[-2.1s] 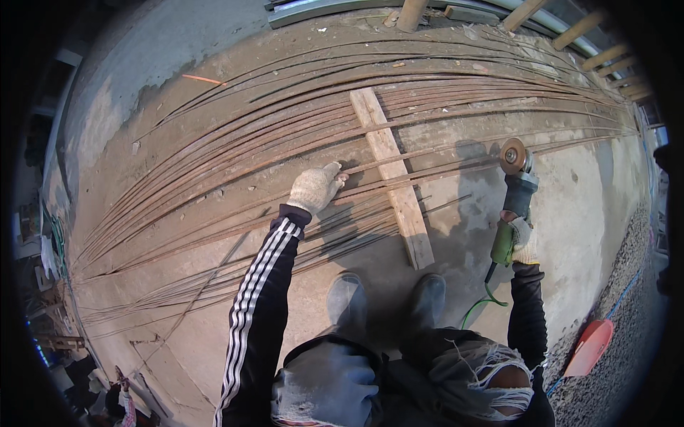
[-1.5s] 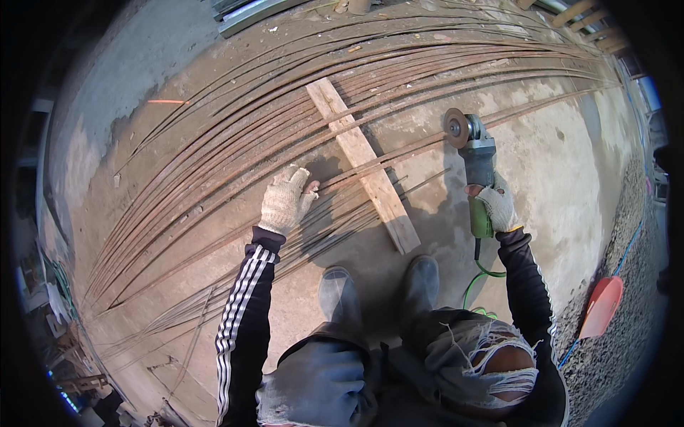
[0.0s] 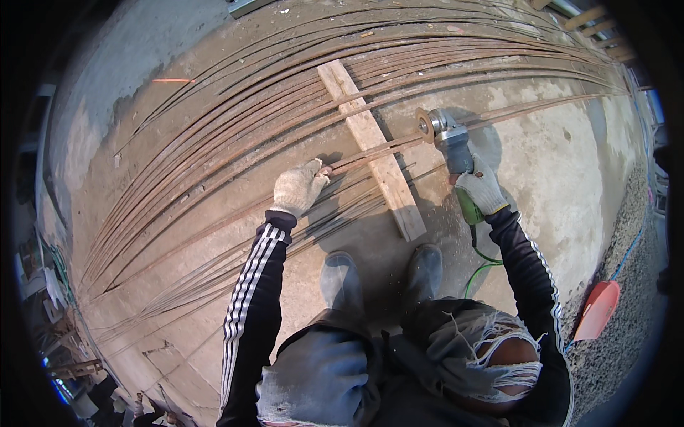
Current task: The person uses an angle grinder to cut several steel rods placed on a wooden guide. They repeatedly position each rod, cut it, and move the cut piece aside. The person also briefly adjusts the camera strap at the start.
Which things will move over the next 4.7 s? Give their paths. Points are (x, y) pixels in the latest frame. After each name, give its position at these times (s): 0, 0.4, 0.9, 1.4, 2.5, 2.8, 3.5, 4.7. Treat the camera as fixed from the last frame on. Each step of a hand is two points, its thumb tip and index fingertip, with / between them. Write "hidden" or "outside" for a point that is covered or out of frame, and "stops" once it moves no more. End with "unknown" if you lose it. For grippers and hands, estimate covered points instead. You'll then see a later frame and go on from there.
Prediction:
green angle grinder: (456, 158) (457, 157) (464, 164) (485, 162) (460, 169) (458, 168) (459, 169) (459, 174)
right hand: (456, 176)/(457, 162) (458, 177)/(459, 163) (466, 182)/(465, 163) (487, 185)/(483, 170) (459, 189)/(461, 177) (457, 187)/(460, 177) (456, 189)/(461, 179) (457, 196)/(464, 183)

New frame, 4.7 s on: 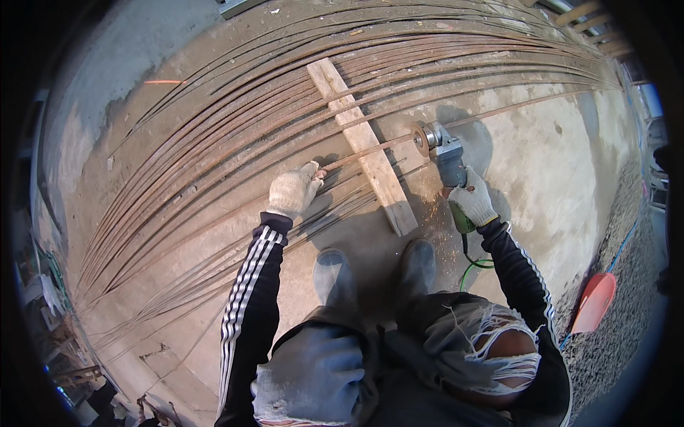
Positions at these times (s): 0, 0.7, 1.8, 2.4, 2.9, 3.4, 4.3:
green angle grinder: (450, 169) (482, 174) (468, 140) (472, 130) (445, 101) (421, 87) (420, 89)
left hand: (321, 181)/(314, 172) (323, 179)/(311, 172) (280, 128)/(269, 130) (274, 117)/(262, 112) (276, 113)/(261, 112) stops
right hand: (449, 190)/(455, 177) (479, 199)/(479, 184) (470, 159)/(467, 145) (473, 153)/(470, 138) (447, 116)/(445, 108) (422, 100)/(425, 93) (421, 101)/(428, 94)

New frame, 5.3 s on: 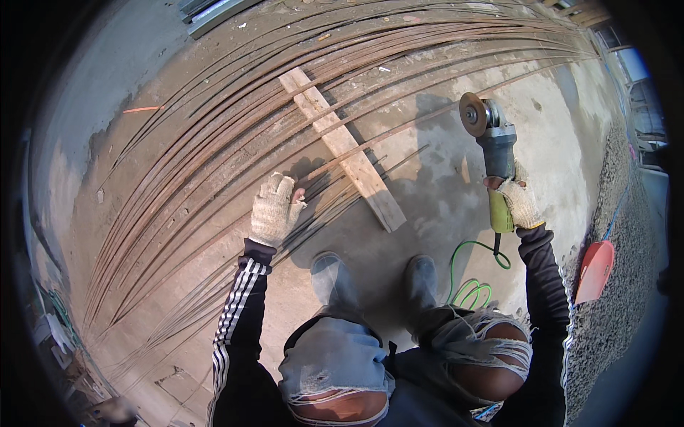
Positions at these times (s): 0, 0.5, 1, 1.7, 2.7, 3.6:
green angle grinder: (497, 158) (479, 161) (448, 168) (434, 169) (433, 164) (436, 163)
left hand: (300, 194)/(291, 179) (290, 199)/(279, 192) (297, 206)/(283, 201) (302, 206)/(288, 197) stops
right hand: (496, 188)/(494, 173) (479, 181)/(478, 168) (450, 185)/(447, 175) (429, 187)/(435, 169) (433, 181)/(436, 172) (436, 180)/(440, 170)

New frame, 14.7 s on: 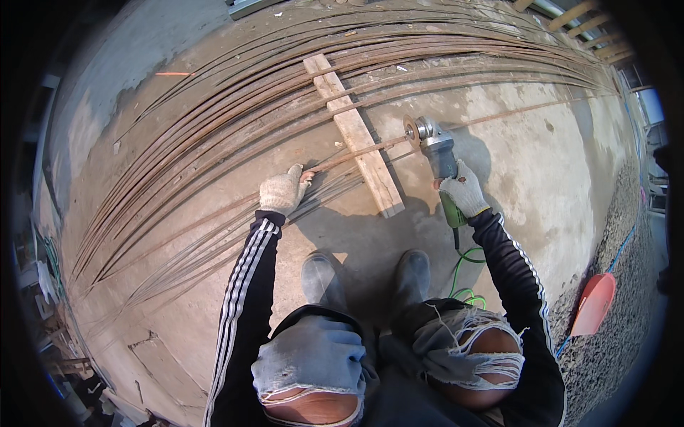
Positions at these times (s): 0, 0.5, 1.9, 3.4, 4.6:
right hand: (445, 182)/(444, 167) (438, 178)/(443, 167) (440, 186)/(445, 176) (439, 170)/(443, 165) (438, 180)/(442, 169)

